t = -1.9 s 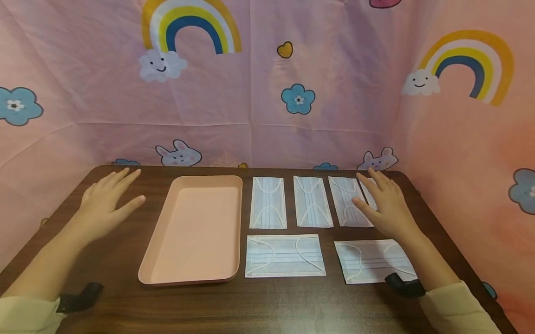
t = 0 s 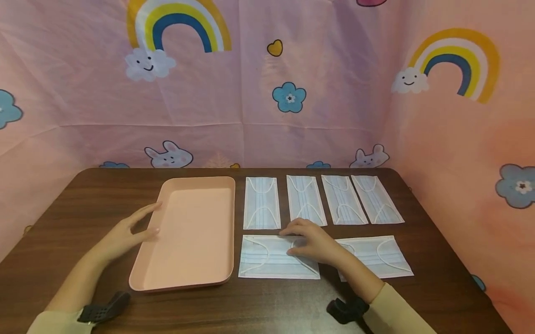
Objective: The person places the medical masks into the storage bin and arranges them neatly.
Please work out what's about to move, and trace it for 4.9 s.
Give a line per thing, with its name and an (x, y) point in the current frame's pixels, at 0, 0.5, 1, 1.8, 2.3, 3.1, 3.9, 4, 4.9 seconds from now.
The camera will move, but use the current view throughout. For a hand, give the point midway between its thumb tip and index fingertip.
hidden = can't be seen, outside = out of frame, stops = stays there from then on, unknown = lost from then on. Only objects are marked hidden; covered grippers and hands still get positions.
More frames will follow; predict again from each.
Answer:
light blue medical mask: (278, 257) (281, 259) (281, 259) (278, 247) (276, 235) (255, 212) (229, 206) (226, 207) (202, 221)
right hand: (275, 244) (273, 246) (276, 247) (276, 236) (278, 227) (260, 208) (230, 202) (227, 202) (198, 215)

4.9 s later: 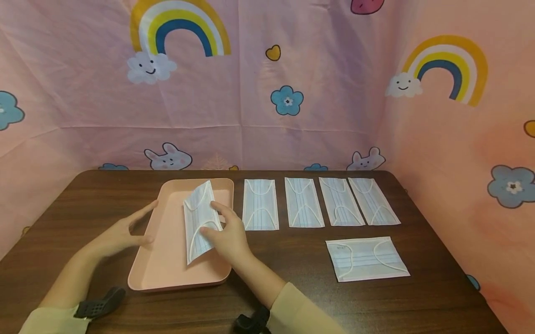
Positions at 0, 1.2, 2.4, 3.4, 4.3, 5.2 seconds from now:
light blue medical mask: (201, 221) (187, 233) (180, 235) stops
right hand: (197, 215) (187, 230) (182, 242) (182, 232) (219, 201) (252, 189)

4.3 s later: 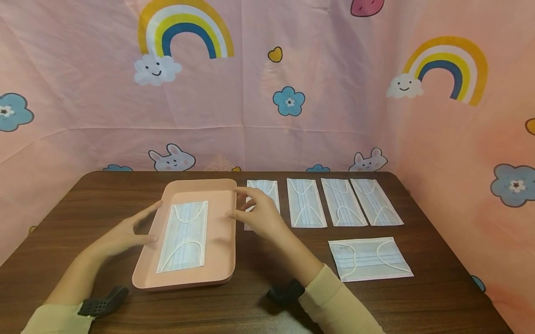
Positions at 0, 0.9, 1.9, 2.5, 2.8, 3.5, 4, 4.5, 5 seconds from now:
light blue medical mask: (262, 199) (262, 199) (262, 199) (263, 205) (264, 204) (263, 205) (263, 203) (263, 195) (265, 183)
right hand: (222, 200) (255, 189) (265, 198) (266, 201) (265, 202) (266, 199) (265, 196) (262, 190) (262, 179)

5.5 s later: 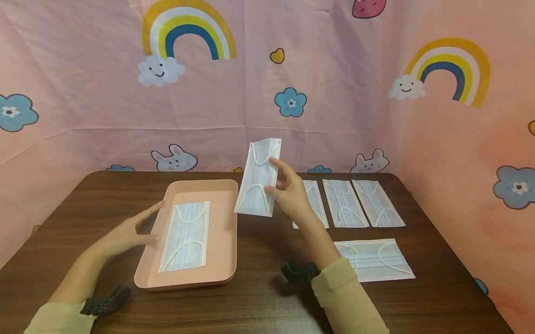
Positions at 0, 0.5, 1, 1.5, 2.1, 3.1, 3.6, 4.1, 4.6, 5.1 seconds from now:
light blue medical mask: (258, 177) (240, 186) (220, 197) (206, 211) (189, 225) (183, 232) stops
right hand: (258, 174) (240, 182) (219, 192) (204, 204) (188, 214) (182, 223) (184, 227) (186, 230) (184, 229) (181, 228)

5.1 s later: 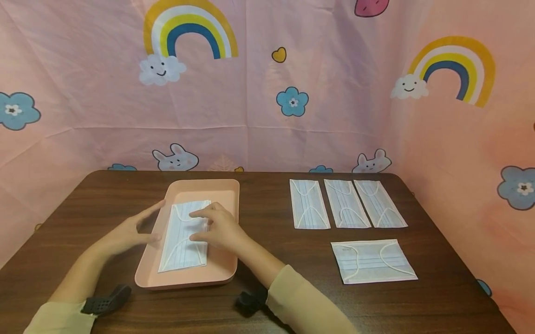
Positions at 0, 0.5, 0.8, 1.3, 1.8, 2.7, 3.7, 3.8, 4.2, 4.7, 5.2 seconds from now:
light blue medical mask: (374, 261) (374, 261) (374, 261) (374, 261) (374, 261) (374, 261) (372, 262) (372, 263) (372, 262) (372, 264) (363, 256)
right hand: (182, 227) (197, 223) (211, 226) (244, 238) (285, 251) (339, 249) (352, 246) (352, 245) (352, 248) (354, 251) (352, 244)

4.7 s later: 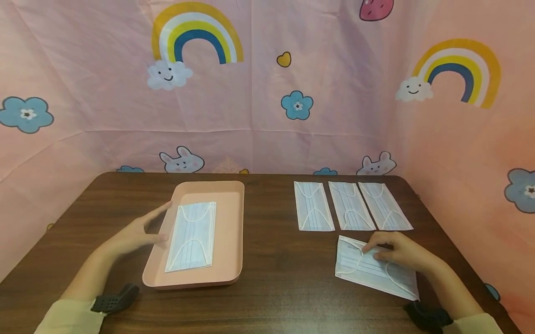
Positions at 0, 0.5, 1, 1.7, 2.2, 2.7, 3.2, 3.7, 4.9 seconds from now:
light blue medical mask: (376, 266) (367, 257) (357, 247) (337, 234) (316, 230) (297, 224) (272, 223) (246, 221) (197, 224)
right hand: (359, 254) (357, 247) (349, 239) (333, 228) (314, 223) (293, 217) (269, 213) (243, 211) (195, 214)

